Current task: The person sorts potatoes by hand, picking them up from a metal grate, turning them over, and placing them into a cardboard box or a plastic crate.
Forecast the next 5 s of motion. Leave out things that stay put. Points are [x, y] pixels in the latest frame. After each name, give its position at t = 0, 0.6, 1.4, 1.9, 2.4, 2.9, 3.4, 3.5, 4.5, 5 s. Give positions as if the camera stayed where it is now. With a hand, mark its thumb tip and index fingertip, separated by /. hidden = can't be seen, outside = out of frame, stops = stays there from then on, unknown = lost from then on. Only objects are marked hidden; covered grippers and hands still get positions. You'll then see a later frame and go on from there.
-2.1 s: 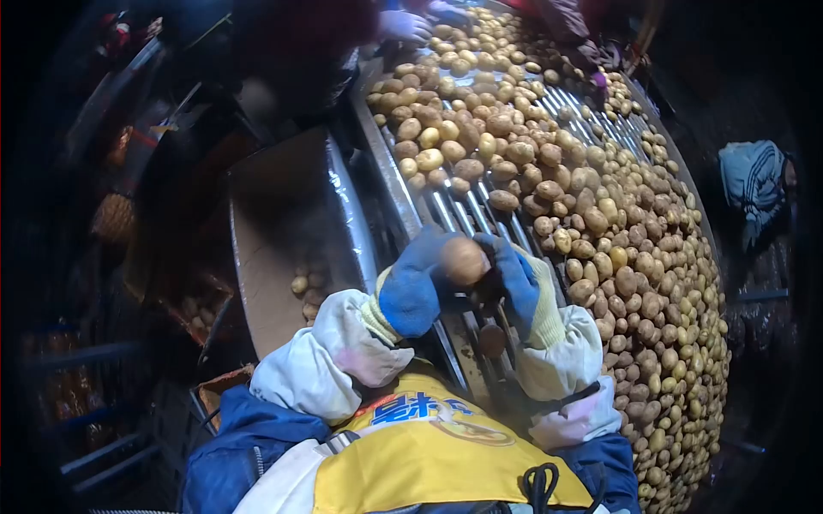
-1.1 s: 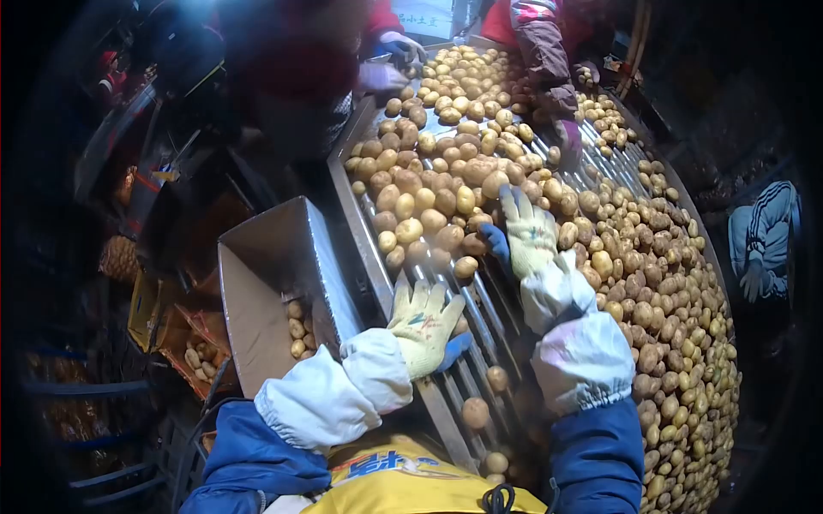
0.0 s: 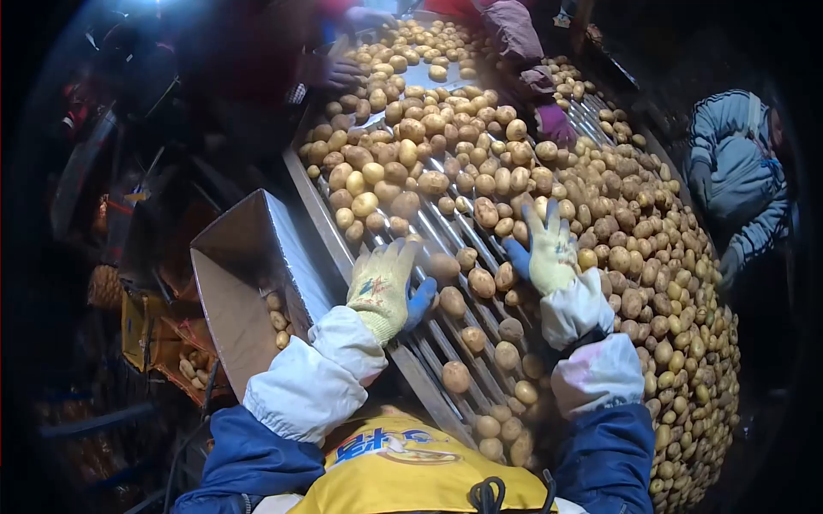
handful of small potatoes: hidden hidden hidden [398, 280] [406, 267] [405, 267] [405, 272] [400, 273] [406, 277] [386, 268]
left hand: [426, 284]/[415, 243] [428, 275]/[416, 245] [433, 264]/[456, 263] [395, 247]/[419, 244] [406, 272]/[414, 236] [399, 252]/[420, 237] [409, 268]/[420, 236] [407, 273]/[419, 236] [413, 279]/[427, 243] [367, 226]/[413, 230]
right hand: [510, 243]/[529, 206] [508, 247]/[522, 231] [502, 242]/[516, 244] [478, 213]/[487, 206] [413, 173]/[422, 161] [423, 189]/[435, 185] [452, 183]/[466, 167] [462, 172]/[475, 142] [463, 174]/[460, 154] [397, 264]/[391, 236]

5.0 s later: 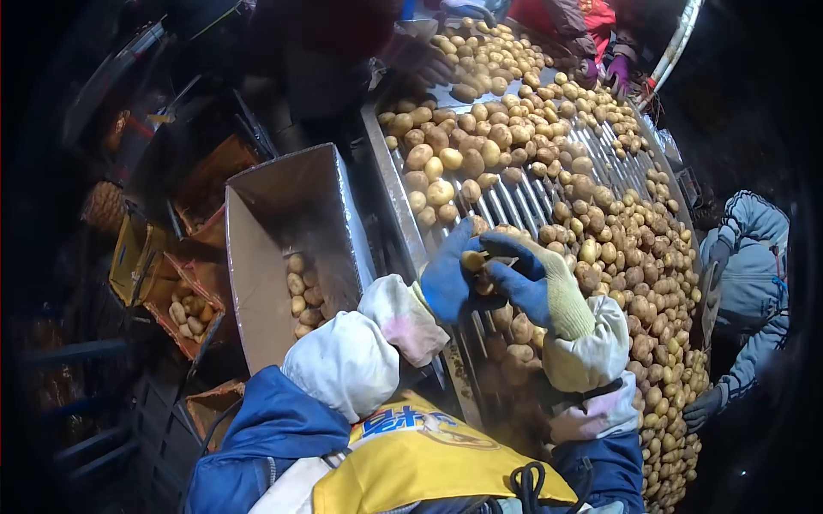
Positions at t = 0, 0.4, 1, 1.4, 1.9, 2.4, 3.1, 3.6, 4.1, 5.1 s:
handful of small potatoes: [477, 267] [448, 297] [401, 333] [343, 372] [224, 414] hidden hidden hidden hidden hidden
left hand: [471, 222]/[507, 238] [442, 254]/[474, 264] [389, 293]/[421, 300] [337, 362]/[359, 340] [204, 401]/[216, 392] [174, 208]/[193, 212] [184, 365]/[196, 361] [270, 355]/[253, 329] [511, 350]/[528, 330] [513, 305]/[515, 259]
right hand: [493, 267]/[489, 238] [520, 294]/[519, 272] [401, 337]/[403, 319] [543, 306]/[491, 277] [496, 319]/[473, 293] [502, 309]/[486, 282] [508, 308]/[491, 295] [543, 372]/[571, 340] [563, 392]/[569, 346] [517, 313]/[532, 275]

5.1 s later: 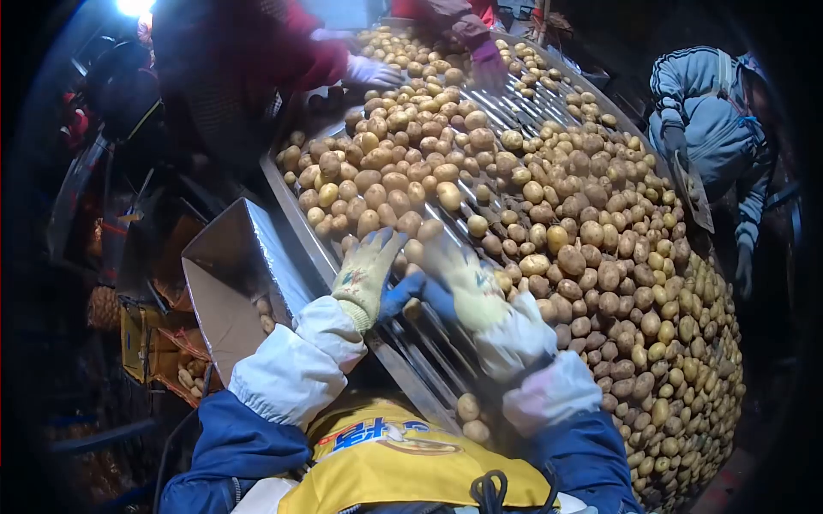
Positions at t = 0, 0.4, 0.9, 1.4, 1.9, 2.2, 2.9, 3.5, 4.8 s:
handful of mixed potatoes: hidden hidden hidden hidden hidden hidden [406, 309] [402, 302] [392, 279]
left hand: [415, 277]/[400, 234] [416, 276]/[400, 240] [414, 273]/[398, 237] [408, 273]/[393, 239] [403, 273]/[394, 246] [421, 298]/[423, 279] [383, 281]/[412, 276] [378, 276]/[414, 275] [377, 250]/[418, 247]
right hand: [416, 284]/[423, 243] [498, 290]/[509, 267] [506, 232]/[521, 221] [495, 257]/[513, 218] [498, 243]/[505, 225] [509, 256]/[509, 238] [498, 274]/[508, 256] [469, 287]/[479, 278] [394, 269]/[397, 247]

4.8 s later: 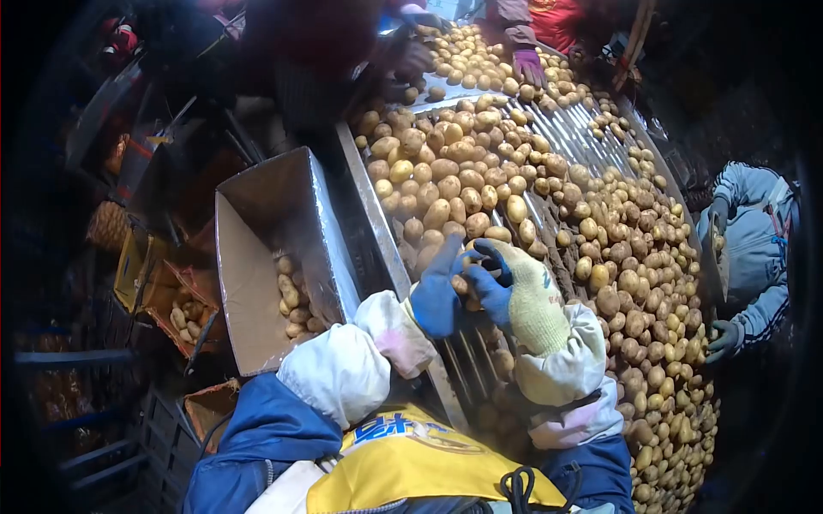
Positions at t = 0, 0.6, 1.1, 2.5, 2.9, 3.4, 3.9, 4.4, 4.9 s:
handful of mixed potatoes: [465, 276] [352, 316] [218, 389] hidden hidden hidden hidden hidden hidden
left hand: [454, 243]/[494, 252] [322, 273]/[365, 278] [188, 375]/[206, 362] [476, 354]/[505, 341] [472, 288]/[500, 280] [477, 340]/[480, 292] [482, 336]/[482, 285] stops
right hand: [478, 267]/[482, 246] [475, 321]/[479, 299] [427, 345]/[423, 321] [521, 428]/[559, 405] [501, 325]/[527, 297] [614, 334]/[646, 319] [577, 258]/[616, 239] [537, 375]/[559, 352] [560, 321]/[583, 304]

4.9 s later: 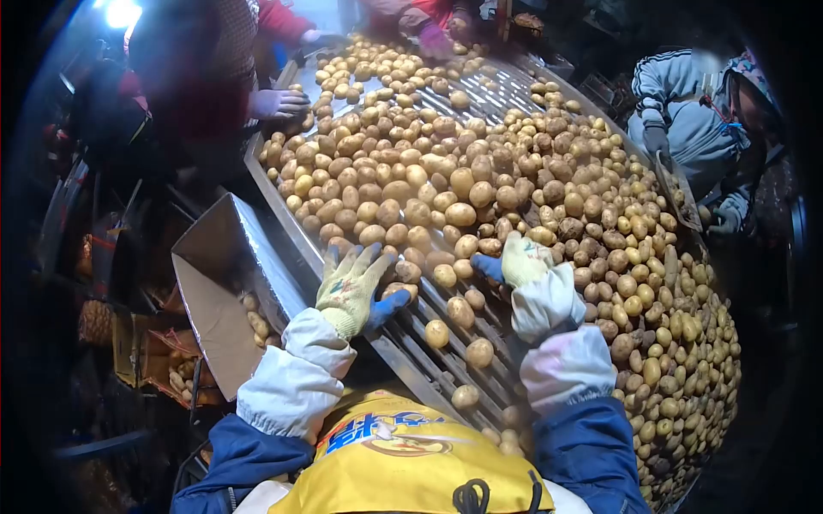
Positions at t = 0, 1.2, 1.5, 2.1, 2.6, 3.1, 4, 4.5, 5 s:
handful of small yellow potatoes: hidden [445, 291] [437, 302] [441, 304] [434, 302] [439, 298] [432, 297] [428, 297] [398, 311]
large yellow potato: hidden hidden hidden [517, 241] [517, 241] [517, 241] [500, 260] [492, 263] [418, 296]
left hand: [403, 295]/[387, 255] [428, 278]/[453, 281] [410, 271]/[444, 274] [417, 271]/[449, 264] [414, 276]/[443, 268] [415, 270]/[446, 265] [425, 287]/[442, 262] [422, 285]/[441, 260] [395, 311]/[403, 272]
right hand: [489, 262]/[510, 239] [467, 265]/[477, 255] [500, 243]/[512, 223] [480, 276]/[483, 258] [528, 223]/[532, 216] [508, 209]/[513, 207] [501, 263]/[498, 236] [492, 256]/[482, 235] [402, 317]/[407, 264]

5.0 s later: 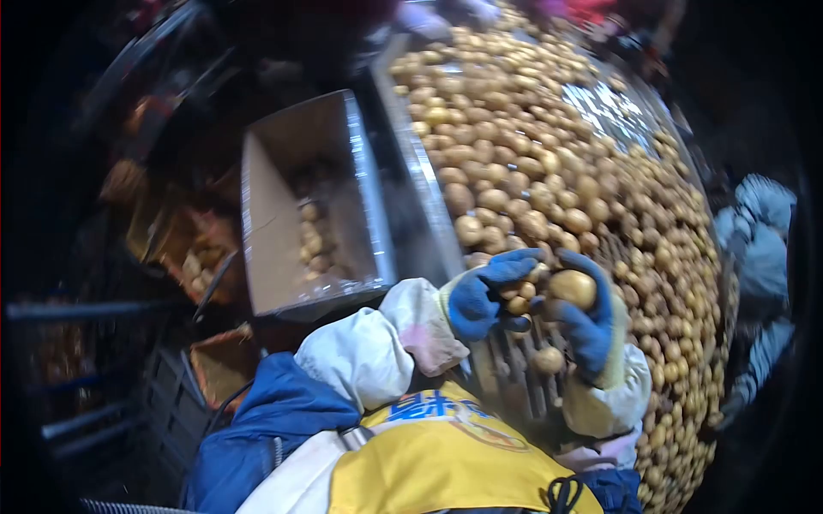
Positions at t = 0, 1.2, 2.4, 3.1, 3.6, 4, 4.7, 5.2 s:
large yellow potato: [570, 290] [379, 211] hidden hidden hidden hidden hidden hidden
oval tan potato: hidden hidden hidden [495, 258] [504, 290] [254, 188] hidden hidden
left hand: [521, 293]/[537, 255] [226, 201]/[264, 193] [488, 279]/[510, 255] [503, 184]/[496, 153] [506, 304]/[516, 285] [524, 264]/[524, 249] [491, 202]/[489, 188] [517, 204]/[524, 179]
right hand: [548, 306]/[563, 253] [373, 230]/[379, 188] [542, 320]/[569, 277] [566, 190]/[571, 170] [585, 274]/[595, 256] [569, 207]/[583, 186] [514, 311]/[500, 271] [511, 287]/[512, 253]

